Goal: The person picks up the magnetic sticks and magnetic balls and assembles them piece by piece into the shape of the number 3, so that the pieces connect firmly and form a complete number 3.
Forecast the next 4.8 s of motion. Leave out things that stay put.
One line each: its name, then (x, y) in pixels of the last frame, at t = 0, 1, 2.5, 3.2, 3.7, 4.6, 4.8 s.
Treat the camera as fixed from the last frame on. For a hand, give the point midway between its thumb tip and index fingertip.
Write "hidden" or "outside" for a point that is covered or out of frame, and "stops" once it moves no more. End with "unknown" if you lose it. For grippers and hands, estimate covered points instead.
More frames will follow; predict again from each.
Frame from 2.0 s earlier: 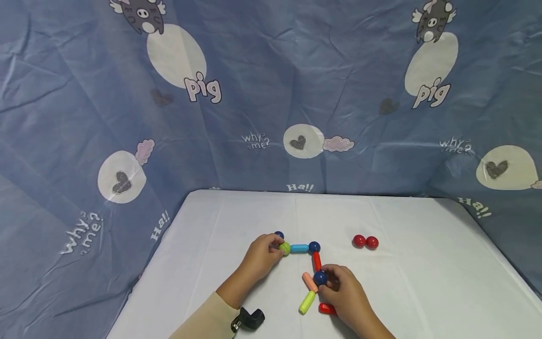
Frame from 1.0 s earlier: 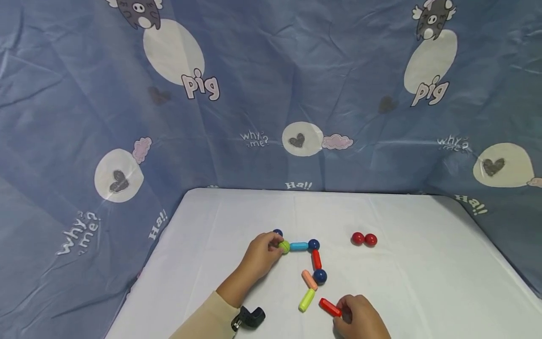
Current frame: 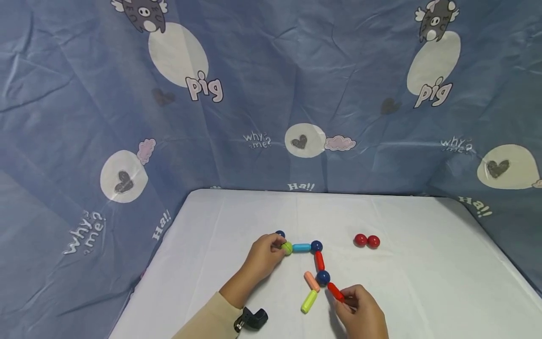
red magnetic stick: (336, 293) (326, 292) (322, 291) stops
dark blue magnetic ball: (280, 234) (280, 234) (279, 236) (271, 243) (276, 267) (306, 295) (310, 299)
left hand: (281, 247) (281, 246) (274, 234) (268, 243) (273, 267) (301, 296) (305, 302)
right hand: (332, 300) (320, 302) (316, 298) stops

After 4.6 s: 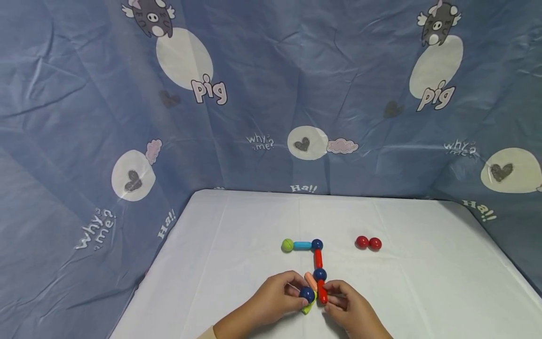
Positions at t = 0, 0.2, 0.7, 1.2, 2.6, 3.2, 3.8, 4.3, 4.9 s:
dark blue magnetic ball: (307, 295) (311, 299) (319, 308) (322, 310) (325, 301) stops
pink magnetic stick: (311, 282) (311, 282) (311, 282) (311, 282) (311, 282) (310, 284) (309, 287) (309, 291) (308, 294)
yellow-green magnetic stick: (308, 306) (308, 306) (308, 306) (308, 306) (308, 306) (308, 306) (318, 312) (321, 316) (321, 318)
left hand: (302, 296) (306, 301) (313, 310) (316, 310) (311, 304) (303, 280) (302, 284) (302, 287) (299, 292)

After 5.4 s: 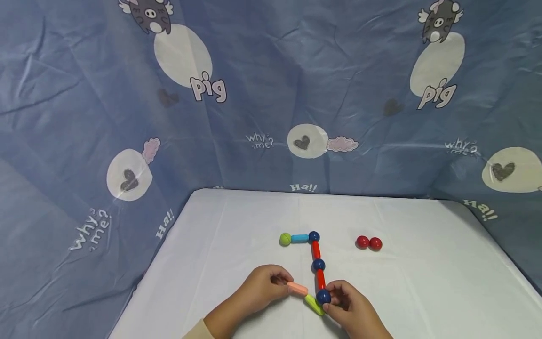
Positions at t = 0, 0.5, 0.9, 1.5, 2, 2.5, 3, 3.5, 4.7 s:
red magnetic stick: (321, 281) (319, 274) (318, 272) (316, 273) (316, 272) (315, 271) (316, 270) (316, 269) (320, 272)
dark blue magnetic ball: (324, 297) (321, 290) (319, 288) (316, 289) (317, 287) (317, 286) (318, 285) (317, 284) (323, 289)
left hand: (287, 287) (284, 284) (285, 288) (285, 283) (288, 284) (290, 286) (289, 285) (289, 284) (326, 233)
right hand: (317, 298) (316, 290) stops

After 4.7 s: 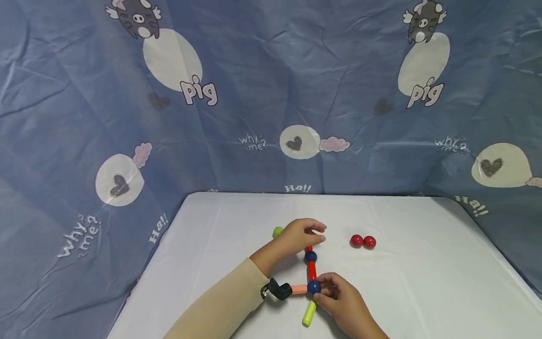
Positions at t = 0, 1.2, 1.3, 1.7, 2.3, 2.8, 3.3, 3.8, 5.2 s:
red magnetic ball: (357, 241) (357, 241) (357, 241) (357, 238) (348, 234) (336, 239) (319, 254) (299, 272) (281, 290)
left hand: (320, 233) (354, 234) (355, 234) (355, 238) (346, 233) (332, 237) (315, 252) (296, 272) (278, 292)

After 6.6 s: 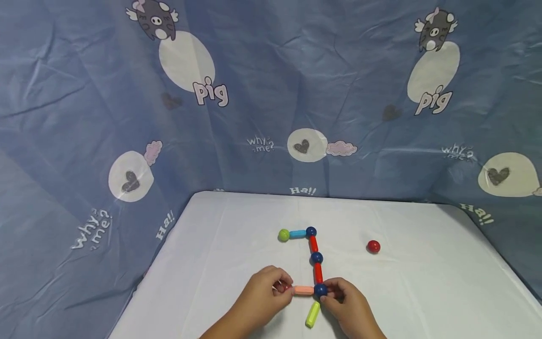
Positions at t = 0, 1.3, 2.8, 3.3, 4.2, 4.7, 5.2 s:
yellow-green magnetic stick: (313, 315) (315, 312) (312, 312) (289, 275) (295, 258) (300, 260) (301, 257)
left hand: (290, 290) (309, 325) (300, 323) (276, 284) (282, 264) (286, 262) (287, 260)

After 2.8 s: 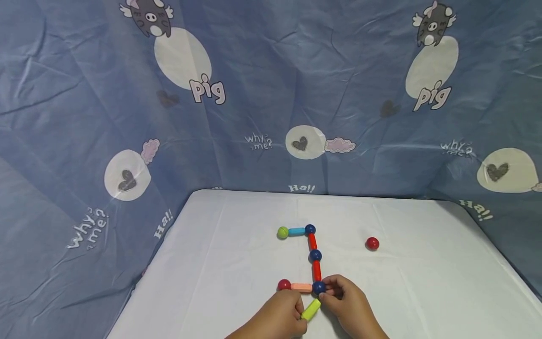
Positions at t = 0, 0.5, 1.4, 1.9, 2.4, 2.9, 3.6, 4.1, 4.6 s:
yellow-green magnetic stick: (311, 310) (288, 273) (294, 256) (298, 258) stops
left hand: (298, 321) (275, 282) (280, 262) (284, 260) (286, 258) (287, 256) (281, 257) stops
right hand: (315, 289) (314, 288) (314, 288) (314, 288) (314, 288) (314, 288) (315, 286) (351, 265) (370, 241)

